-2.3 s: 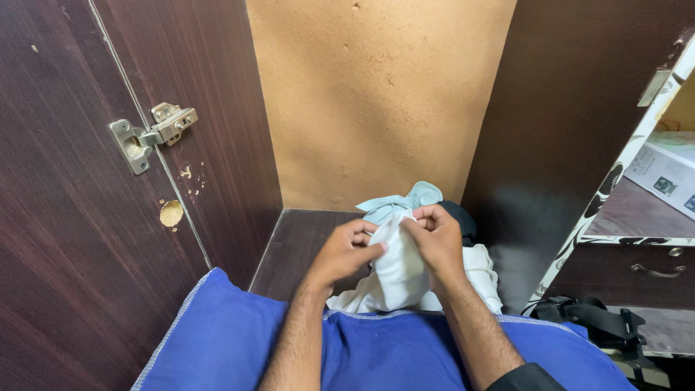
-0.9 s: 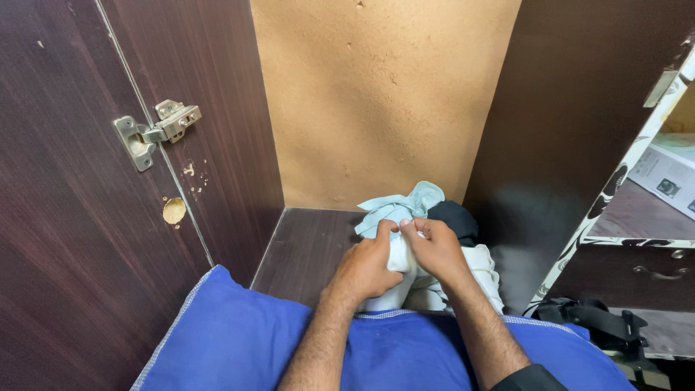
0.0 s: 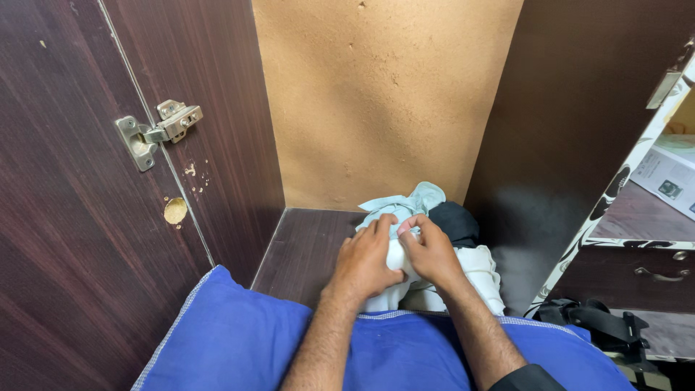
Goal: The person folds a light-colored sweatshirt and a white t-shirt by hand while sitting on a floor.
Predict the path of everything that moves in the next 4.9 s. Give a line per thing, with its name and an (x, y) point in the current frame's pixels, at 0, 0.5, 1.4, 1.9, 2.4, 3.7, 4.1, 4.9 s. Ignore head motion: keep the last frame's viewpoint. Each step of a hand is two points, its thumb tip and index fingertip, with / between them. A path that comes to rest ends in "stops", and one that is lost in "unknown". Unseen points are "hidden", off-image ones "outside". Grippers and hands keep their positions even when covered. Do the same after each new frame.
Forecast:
small white garment: (395, 266) (382, 263) (380, 261) (383, 257) (385, 259) (386, 232) (380, 237) (382, 247)
left hand: (401, 276)/(394, 222) (390, 260)/(366, 211) (381, 269)/(367, 224) (384, 268)/(375, 225) (385, 264)/(372, 224) (397, 232)/(365, 202) (370, 213)/(370, 206) (377, 252)/(372, 227)
right hand: (401, 234)/(402, 231) (386, 259)/(376, 241) (382, 257)/(376, 239) (396, 229)/(396, 233) (391, 242)/(388, 229) (408, 223)/(403, 225) (392, 239)/(377, 245) (390, 243)/(391, 231)

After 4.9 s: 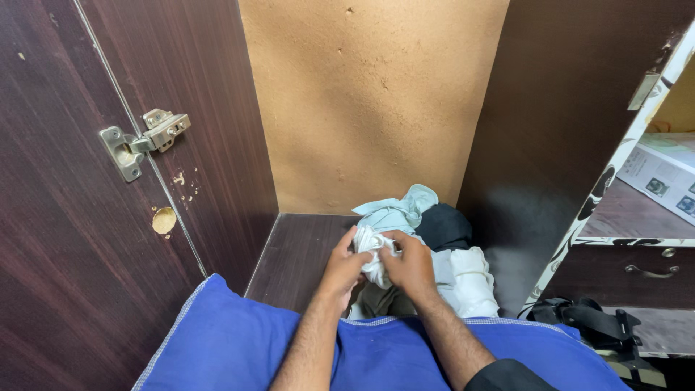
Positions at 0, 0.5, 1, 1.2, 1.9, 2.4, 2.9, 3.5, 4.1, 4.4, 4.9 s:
small white garment: (374, 252) (350, 221) (349, 219) (348, 212) (343, 239) stops
left hand: (369, 257)/(363, 232) (349, 237)/(342, 227) (348, 256)/(343, 236) (343, 248)/(338, 225) (478, 260)/(484, 223) outside outside outside outside unknown
right hand: (380, 248)/(381, 236) (361, 253)/(358, 217) (349, 241)/(351, 230) (352, 238)/(350, 218) (491, 249)/(497, 218) outside unknown

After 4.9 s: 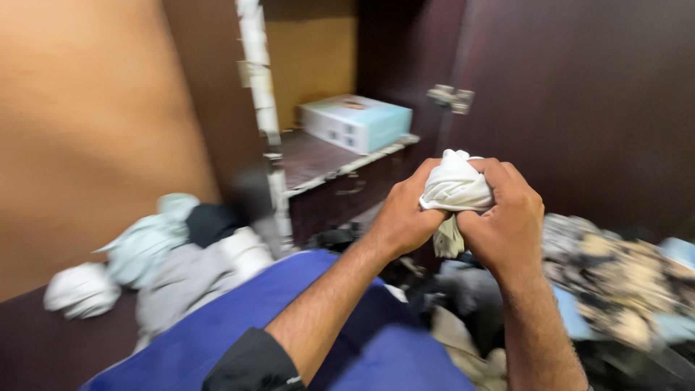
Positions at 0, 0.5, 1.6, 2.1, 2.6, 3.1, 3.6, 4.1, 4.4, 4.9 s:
off-white garment: (455, 190) (174, 193) (115, 292) (115, 293) (108, 292) (113, 287) (93, 287) (98, 290) (115, 305) (94, 305)
left hand: (448, 201)/(450, 166) (183, 208)/(175, 177) (96, 286)/(83, 277) (138, 306)/(124, 271) (40, 307)/(44, 302) (72, 325)/(70, 291) (127, 333)/(95, 282) (57, 301)/(78, 303) (66, 292)/(90, 293) (74, 298)/(95, 290)
right hand: (469, 202)/(467, 165) (202, 193)/(183, 169) (129, 280)/(127, 284) (145, 285)/(123, 263) (149, 253)/(143, 245) (146, 244)/(148, 239) (144, 264)/(105, 245) (142, 231)/(144, 244) (145, 229)/(142, 242) (147, 231)/(147, 217)

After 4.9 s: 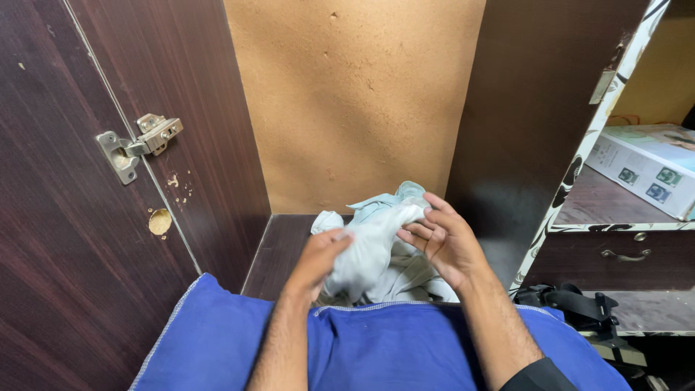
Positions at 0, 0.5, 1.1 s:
left hand: (352, 237)/(363, 237) (332, 215)/(344, 210) (360, 252)/(363, 262)
right hand: (425, 212)/(422, 197) (378, 246)/(382, 216) (402, 224)/(401, 205)

